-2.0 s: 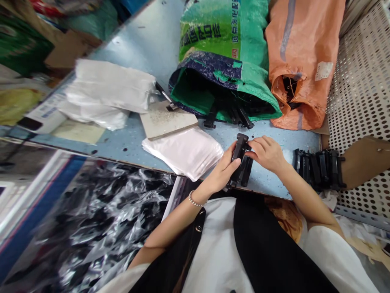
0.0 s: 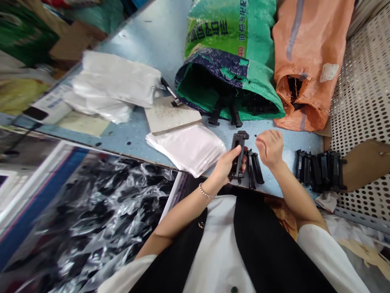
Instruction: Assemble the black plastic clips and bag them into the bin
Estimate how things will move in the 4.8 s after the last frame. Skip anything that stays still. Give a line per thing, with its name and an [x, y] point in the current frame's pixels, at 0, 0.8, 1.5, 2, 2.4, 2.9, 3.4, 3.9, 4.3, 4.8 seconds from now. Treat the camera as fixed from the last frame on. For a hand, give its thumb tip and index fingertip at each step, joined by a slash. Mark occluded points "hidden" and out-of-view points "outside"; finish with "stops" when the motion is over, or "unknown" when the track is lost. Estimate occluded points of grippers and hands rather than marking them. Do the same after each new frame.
black plastic clip: [238, 155] [246, 159] stops
black plastic clip: [235, 114] [238, 111] [236, 157] [237, 156] [223, 147] [236, 157] hidden hidden hidden hidden
black plastic clip: hidden hidden hidden hidden hidden [255, 105] [248, 150] [240, 155] [233, 156] [233, 156]
left hand: [243, 143]/[246, 150] [235, 151]/[231, 140] [237, 149]/[243, 147] [241, 148]/[239, 153] [228, 143]/[218, 133] [233, 152]/[231, 144] [249, 148]/[255, 143] [247, 155]/[238, 137] [237, 150]/[235, 139] [239, 156]/[233, 141]
right hand: [253, 144]/[252, 143] [240, 117]/[240, 120] [244, 141]/[242, 138] [250, 144]/[246, 148] [226, 172]/[231, 174] [262, 109]/[258, 102] [254, 140]/[247, 143] [245, 149]/[248, 148] [241, 150]/[245, 149] [245, 142]/[241, 158]

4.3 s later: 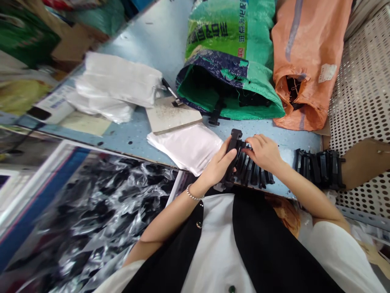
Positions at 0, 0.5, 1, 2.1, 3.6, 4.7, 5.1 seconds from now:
black plastic clip: [233, 155] [233, 155] [225, 152] [222, 158] [210, 156] [173, 154] [106, 182]
small clear plastic bag: hidden hidden hidden [188, 145] [184, 148] [162, 155] [104, 186]
left hand: [236, 149]/[234, 138] [238, 155]/[233, 140] [229, 144]/[228, 134] [212, 152]/[218, 149] [176, 144]/[185, 140] [174, 180]/[180, 172] [118, 184]/[117, 180]
right hand: [241, 149]/[244, 148] [244, 141]/[240, 157] [238, 156]/[239, 163] [230, 181]/[232, 163] [219, 163]/[210, 173] [200, 175]/[203, 157] [204, 166]/[206, 166]

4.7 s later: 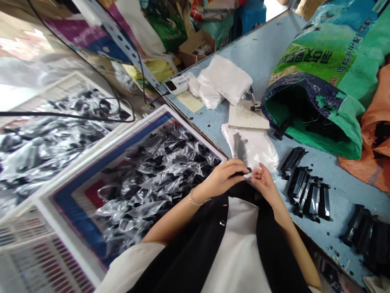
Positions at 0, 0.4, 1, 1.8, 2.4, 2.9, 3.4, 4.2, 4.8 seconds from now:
black plastic clip: [296, 185] [296, 185] [296, 185] [296, 185] [296, 185] [296, 185] [301, 185] [291, 159] [264, 157]
black plastic clip: [292, 161] [292, 161] [292, 161] [310, 157] [274, 170] [195, 161] hidden hidden hidden
black plastic clip: [241, 152] [181, 149] hidden hidden hidden hidden hidden hidden hidden
small clear plastic bag: [243, 152] [183, 152] hidden hidden hidden hidden hidden hidden hidden
small clear plastic bag: hidden [254, 156] [259, 159] [260, 156] [273, 168] [195, 167] hidden hidden hidden
small clear plastic bag: hidden hidden hidden hidden hidden [251, 151] [251, 151] [255, 153] [265, 154]
left hand: [242, 176]/[247, 172] [187, 154]/[186, 150] [262, 167]/[251, 169] [267, 174]/[273, 163] [271, 183]/[281, 160] [199, 170]/[199, 161] unknown
right hand: [251, 179]/[256, 164] [256, 173]/[256, 173] [257, 173]/[260, 172] [333, 154]/[346, 136] [275, 180]/[281, 163] [278, 168]/[271, 162] [300, 190]/[296, 177] [291, 178]/[288, 169] [268, 166]/[261, 170]

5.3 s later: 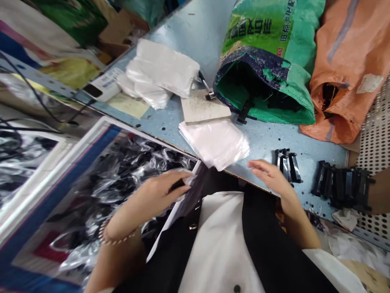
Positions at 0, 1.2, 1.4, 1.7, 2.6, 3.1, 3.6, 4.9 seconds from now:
black plastic clip: [292, 167] [292, 167] [292, 167] [292, 167] [292, 167] [292, 167] [289, 166] [224, 150]
black plastic clip: [281, 162] [255, 165] [250, 164] [252, 163] [231, 158] [186, 172] hidden hidden
small clear plastic bag: [216, 142] [219, 142] [220, 143] [224, 147] [233, 153] [184, 175] hidden hidden
small clear plastic bag: hidden hidden hidden hidden hidden [217, 144] [221, 143] [228, 146]
left hand: [190, 184]/[196, 175] [232, 151]/[227, 148] [232, 152]/[226, 147] [230, 150]/[221, 147] [237, 185]/[244, 170] [186, 175]/[188, 173] [222, 148]/[222, 151] [233, 178]/[238, 160]
right hand: [253, 171]/[248, 165] [264, 169]/[252, 172] [259, 166]/[245, 171] [260, 165]/[246, 170] [232, 189]/[229, 170] [252, 176]/[249, 169] [284, 177]/[285, 174] [233, 166]/[230, 163]

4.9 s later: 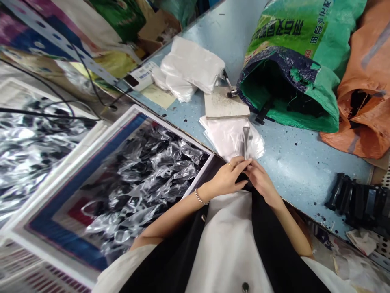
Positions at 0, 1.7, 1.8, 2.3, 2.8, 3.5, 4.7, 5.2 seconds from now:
black plastic clip: [263, 112] [270, 138] [272, 141] [296, 155] [289, 153] [281, 159] [316, 183] [316, 183]
black plastic clip: hidden hidden hidden hidden hidden hidden [301, 139] [283, 135]
left hand: [245, 177]/[253, 160] [275, 135]/[274, 132] [278, 137]/[275, 133] [294, 164]/[286, 138] [291, 161]/[284, 138] [285, 149]/[283, 144] [298, 155]/[292, 127] [280, 139]/[277, 129]
right hand: [247, 164]/[244, 161] [266, 154]/[266, 141] [274, 153]/[272, 142] [306, 149]/[292, 160] [299, 144]/[288, 161] [267, 184]/[271, 182] [303, 136]/[300, 135] [278, 154]/[278, 159]

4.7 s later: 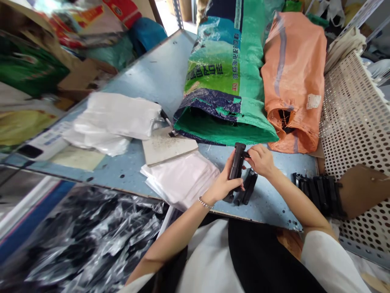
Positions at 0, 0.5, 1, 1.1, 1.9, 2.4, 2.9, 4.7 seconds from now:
black plastic clip: [236, 167] [223, 165] [237, 187] stops
black plastic clip: hidden hidden hidden [231, 130] [219, 173] [227, 183] stops
black plastic clip: hidden hidden hidden hidden hidden hidden [211, 137] [232, 182]
left hand: [242, 179]/[235, 151] [227, 166]/[224, 155] [235, 178]/[236, 168] [228, 165]/[228, 158] [226, 162]/[228, 162] [227, 174]/[224, 167] [209, 159]/[210, 152] [230, 179]/[228, 167]
right hand: [244, 158]/[245, 155] [229, 181]/[234, 183] unknown

